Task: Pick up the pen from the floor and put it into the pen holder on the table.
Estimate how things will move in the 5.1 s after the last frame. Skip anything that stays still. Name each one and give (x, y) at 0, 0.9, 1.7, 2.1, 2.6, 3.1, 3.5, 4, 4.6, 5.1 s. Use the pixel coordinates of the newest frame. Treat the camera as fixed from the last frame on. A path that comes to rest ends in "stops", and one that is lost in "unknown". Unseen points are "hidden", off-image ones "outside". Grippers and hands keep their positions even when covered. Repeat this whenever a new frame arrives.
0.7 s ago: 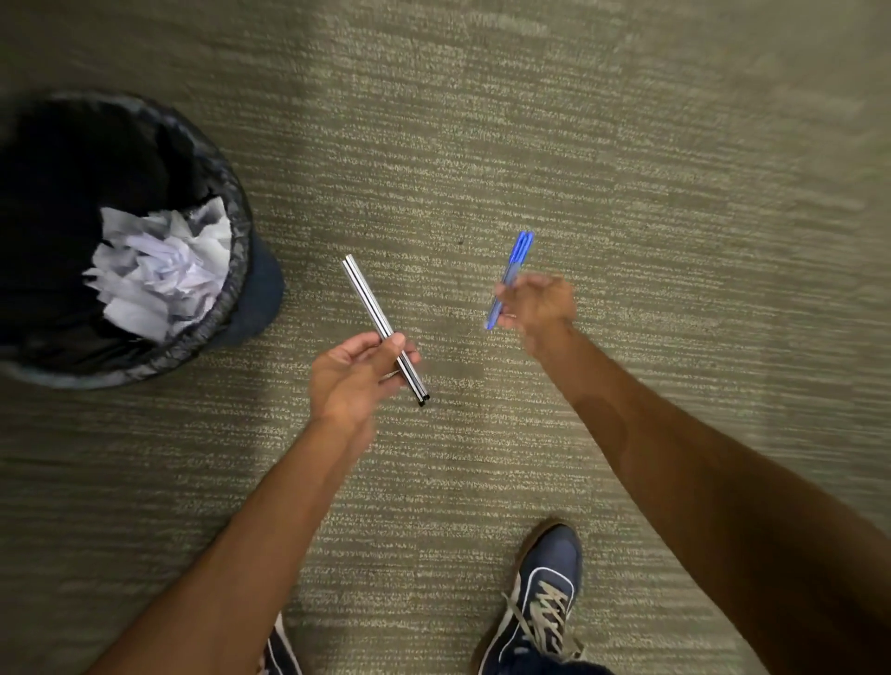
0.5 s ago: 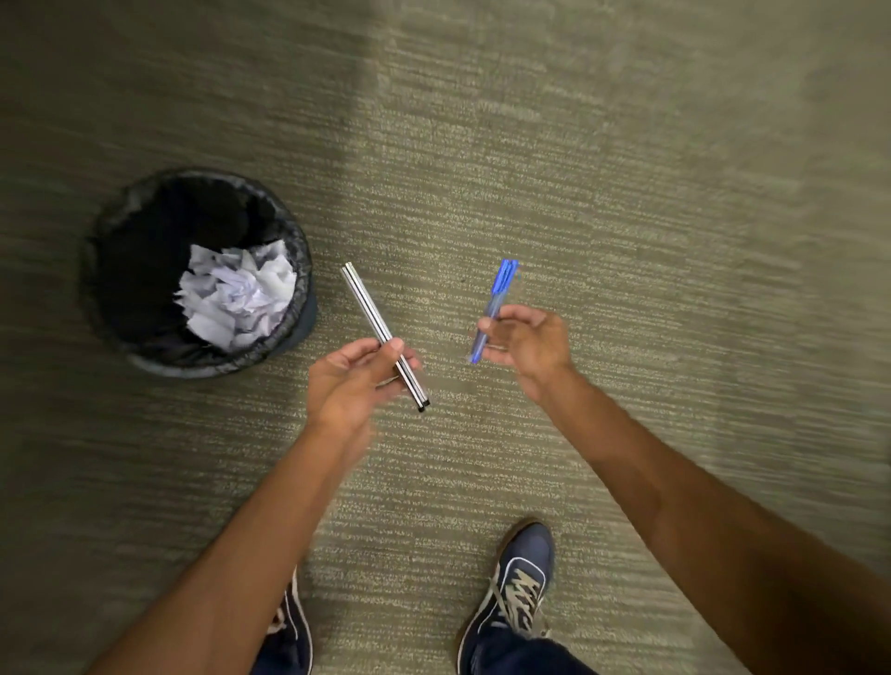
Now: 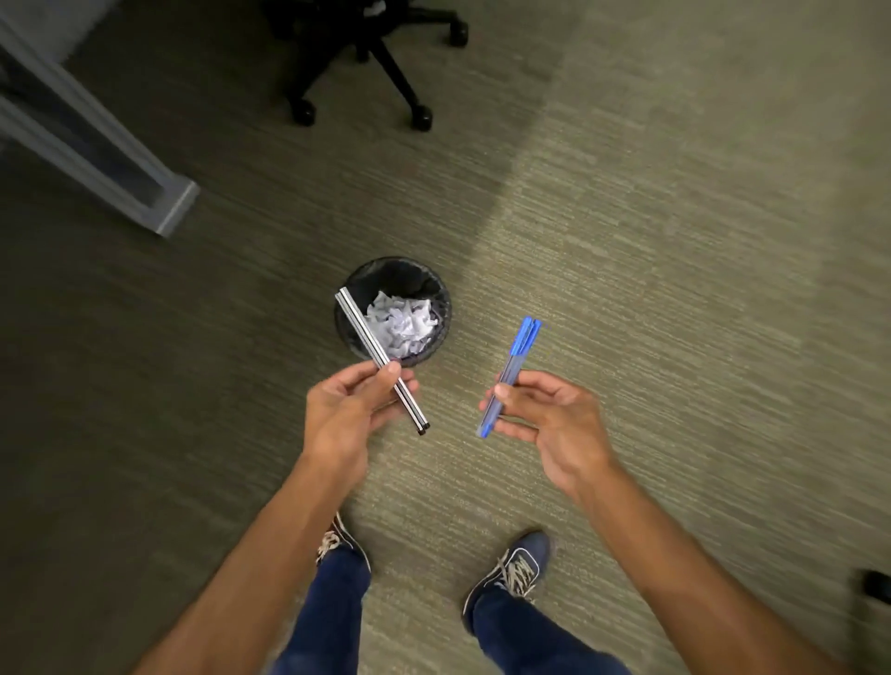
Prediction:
pair of blue pens: (510, 377) hidden hidden hidden outside outside outside stops
black-and-white striped pencils: (383, 360) hidden hidden hidden outside outside outside outside outside outside

